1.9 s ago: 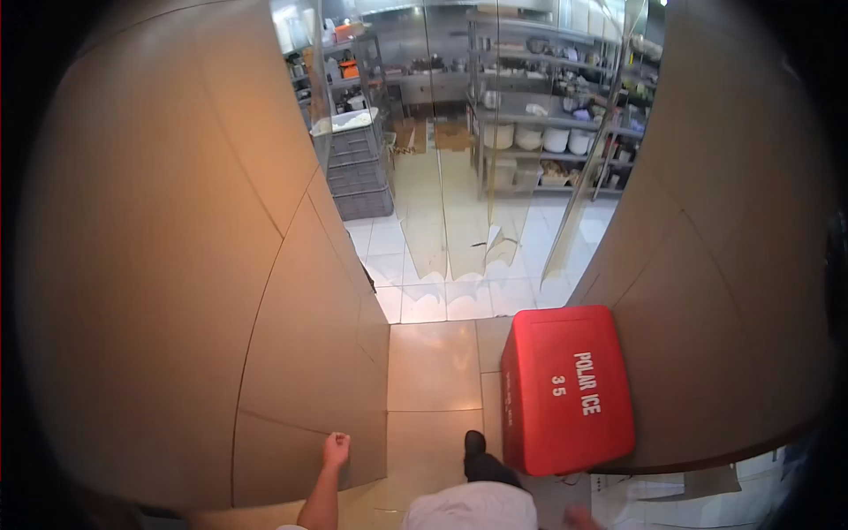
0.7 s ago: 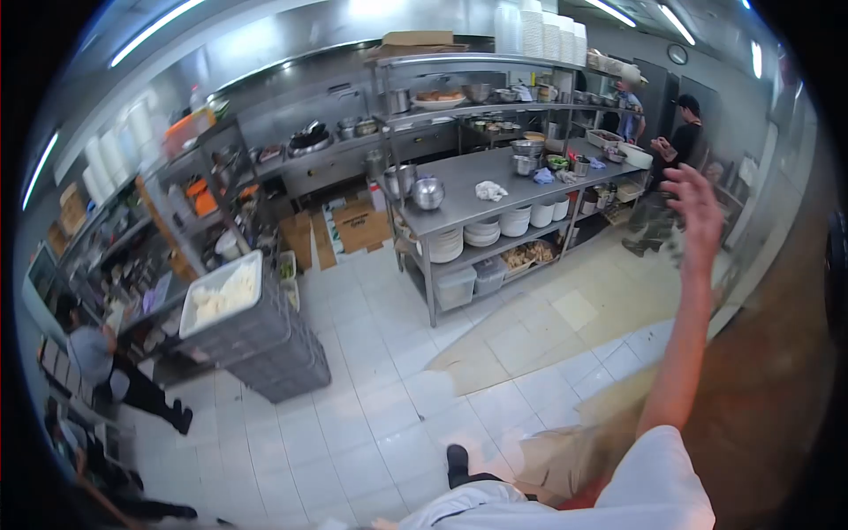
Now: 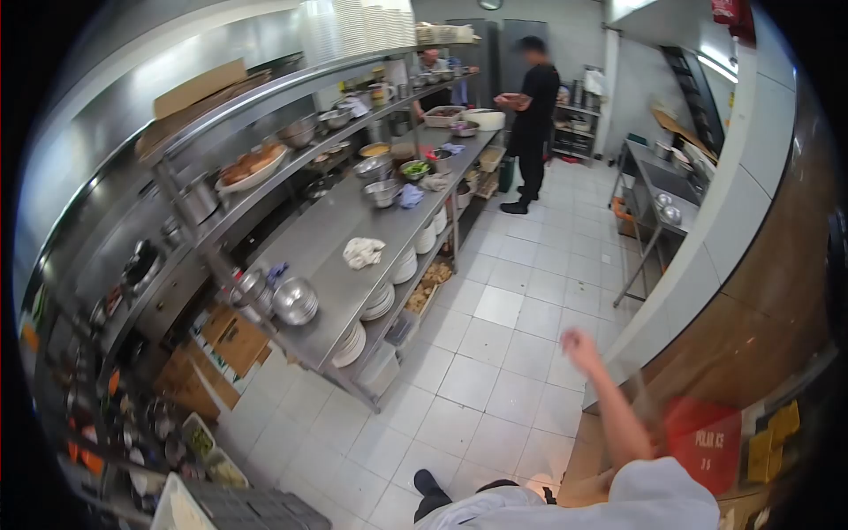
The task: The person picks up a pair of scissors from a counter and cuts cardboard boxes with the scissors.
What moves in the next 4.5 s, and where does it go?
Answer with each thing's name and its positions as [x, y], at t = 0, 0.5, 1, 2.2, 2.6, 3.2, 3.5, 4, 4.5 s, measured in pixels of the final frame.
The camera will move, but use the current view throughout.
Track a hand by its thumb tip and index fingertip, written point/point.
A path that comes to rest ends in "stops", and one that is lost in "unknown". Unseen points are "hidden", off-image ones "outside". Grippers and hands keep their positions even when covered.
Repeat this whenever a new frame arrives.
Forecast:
red-handled scissors: hidden [433, 156] [433, 156] [433, 156] [434, 155] [443, 117] [503, 122] [575, 144] [609, 133]

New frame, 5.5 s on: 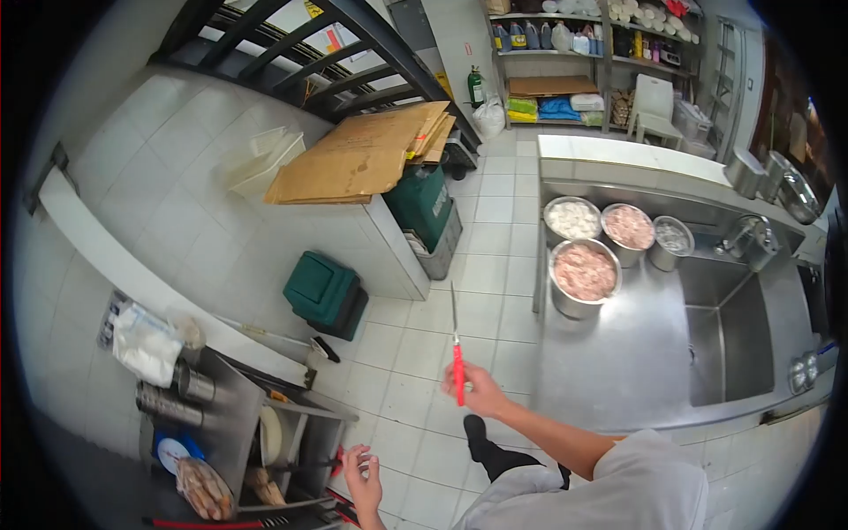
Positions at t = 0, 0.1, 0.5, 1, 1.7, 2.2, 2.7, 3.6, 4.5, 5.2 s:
red-handled scissors: [457, 355] [448, 317] [416, 215] [435, 149] [490, 113] [501, 89] [523, 79] [520, 98] [536, 92] [549, 48]
left hand: [379, 457]/[371, 447] [368, 432]/[364, 424] [354, 335]/[352, 330] [417, 160]/[438, 157] [484, 114]/[494, 119] [503, 95]/[509, 97] [525, 83]/[530, 88] [482, 129]/[483, 136] [502, 139]/[501, 146] [519, 91]/[519, 96]
right hand: [445, 388]/[447, 374] [434, 351]/[437, 336] [411, 238]/[414, 232] [425, 179]/[427, 183] [505, 122]/[504, 115] [514, 99]/[511, 90] [532, 93]/[528, 85] [532, 103]/[524, 102] [541, 101]/[539, 101] [550, 56]/[551, 58]

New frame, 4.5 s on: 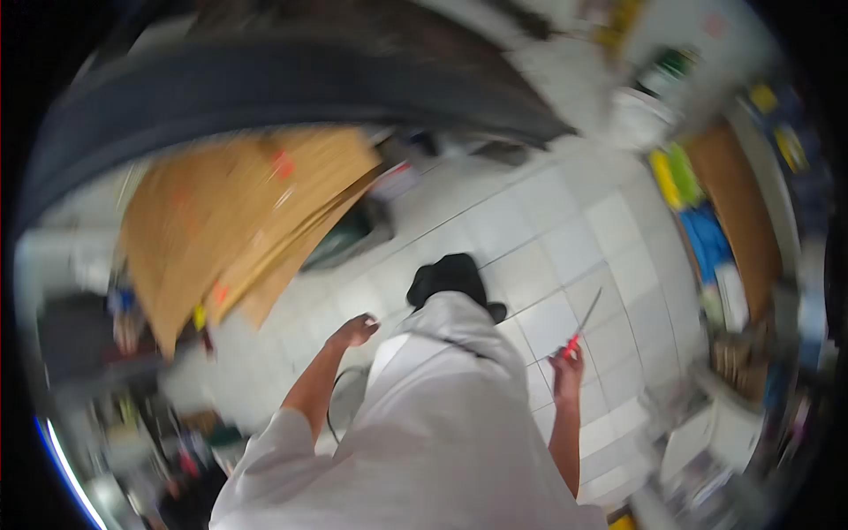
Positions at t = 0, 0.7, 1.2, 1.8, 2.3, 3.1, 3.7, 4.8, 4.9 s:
red-handled scissors: [575, 342] [727, 375] [739, 340] [770, 366] [706, 313] [688, 286] [673, 322] [638, 355] [637, 356]
brown Asahi cardboard box: [735, 212] [735, 212] [735, 212] [735, 212] [735, 212] [751, 234] [742, 256] [732, 340] [733, 355]
left hand: [384, 325]/[380, 321] [637, 230]/[630, 230] [702, 289]/[694, 291] [732, 278]/[725, 275] [727, 256]/[726, 252] [747, 247]/[757, 248] [768, 240]/[770, 243] [776, 315]/[774, 320] [778, 323]/[777, 328]
right hand: [559, 355]/[572, 337] [719, 374]/[723, 363] [741, 321]/[742, 329] [772, 359]/[768, 368] [713, 303]/[705, 307] [697, 284]/[682, 275] [679, 316]/[671, 315] [648, 352]/[642, 343] [645, 355]/[642, 345]

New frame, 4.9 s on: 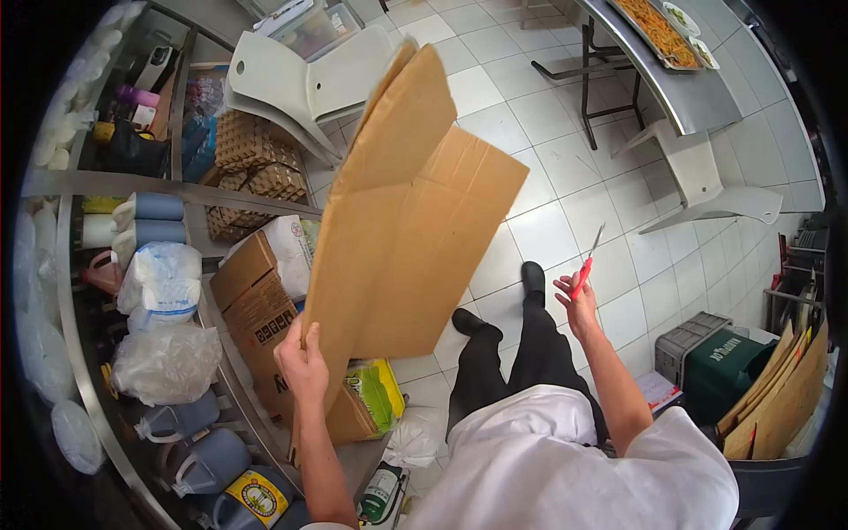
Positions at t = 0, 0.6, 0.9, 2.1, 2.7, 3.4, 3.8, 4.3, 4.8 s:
red-handled scissors: [586, 266] [646, 113] outside [774, 110] [565, 211] [657, 231] [694, 228] [625, 213] [644, 309]
brown Asahi cardboard box: [395, 238] [329, 141] [292, 29] [503, 134] [472, 205] [470, 225] [447, 226] [431, 253] [451, 270]
left hand: [316, 319]/[311, 304] [45, 319]/[60, 294] unknown
right hand: [578, 267]/[567, 272] [639, 118]/[635, 106] outside [761, 109]/[762, 107] [569, 239]/[589, 232] [661, 254]/[655, 246] [682, 245]/[683, 238] [616, 226]/[623, 228] [635, 332]/[639, 305]

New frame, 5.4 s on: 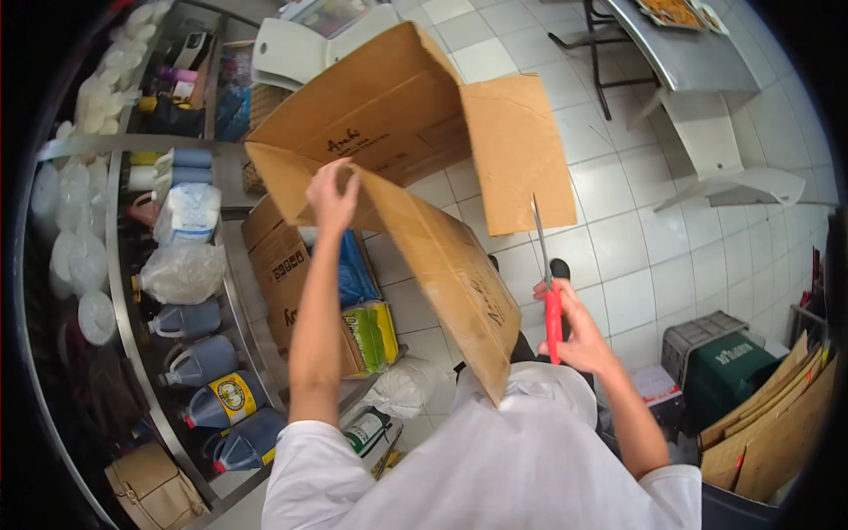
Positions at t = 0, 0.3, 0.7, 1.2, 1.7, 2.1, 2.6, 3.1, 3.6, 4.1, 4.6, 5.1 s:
red-handled scissors: [551, 297] [465, 310] [499, 237] [527, 218] [509, 250] [439, 273] [397, 337] [364, 367] [374, 369] [383, 368] [399, 360] [406, 356]
brown Asahi cardboard box: [411, 185] [382, 165] [411, 176] [397, 231] [378, 264] [355, 272] [357, 322] [384, 347] [391, 347] [400, 353] [407, 350] [409, 348]
left hand: [357, 173]/[349, 159] [430, 231]/[404, 218] [436, 272]/[431, 259] [376, 386]/[374, 373] [385, 425]/[383, 415] [375, 380]/[367, 365] [392, 357]/[383, 344] [413, 363]/[400, 355] [419, 367]/[405, 357] [423, 369]/[403, 357] [429, 368]/[413, 355] [432, 367]/[416, 353]
right hand: [533, 350]/[541, 293] [455, 354]/[451, 306] [498, 269]/[491, 247] [525, 238]/[529, 231] [514, 275]/[524, 261] [469, 302]/[460, 260] [407, 365]/[417, 346] [351, 383]/[364, 378] [358, 377]/[382, 382] [376, 372]/[389, 375] [399, 366]/[405, 370] [401, 360]/[417, 365]

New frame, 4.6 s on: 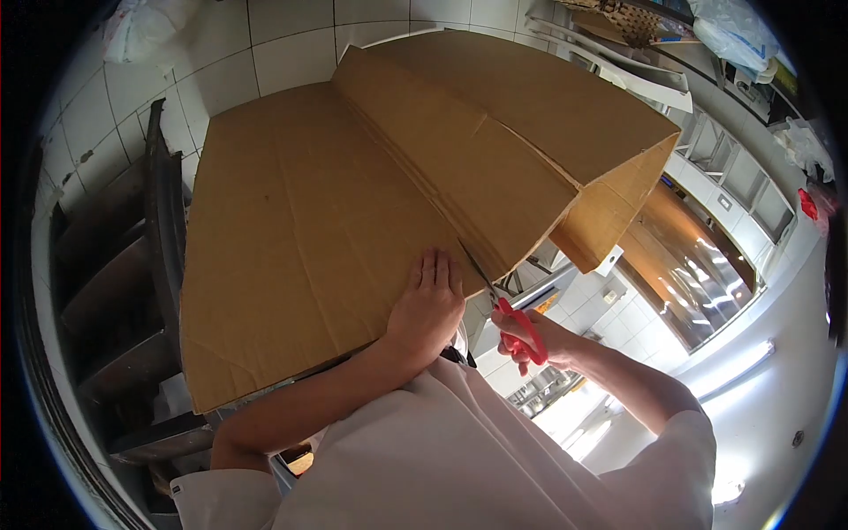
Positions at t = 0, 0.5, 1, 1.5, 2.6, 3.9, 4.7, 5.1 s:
red-handled scissors: [507, 313] [501, 308] [496, 305] [490, 302] [464, 304] [463, 284] [452, 292] [455, 291]
brown Asahi cardboard box: [411, 192] [410, 192] [411, 193] [409, 191] [499, 186] [476, 174] [518, 196] [508, 191]
left hand: [446, 294]/[449, 256] [444, 296]/[449, 258] [446, 299]/[448, 262] [437, 291]/[447, 255] [446, 245]/[446, 233] [445, 263]/[451, 241] [445, 287]/[457, 260] [448, 276]/[452, 255]
right hand: [497, 308]/[515, 342] [494, 298]/[506, 339] [485, 291]/[497, 332] [476, 292]/[488, 330] [448, 304]/[467, 332] [449, 274]/[442, 286] [436, 262]/[422, 271] [445, 259]/[429, 271]

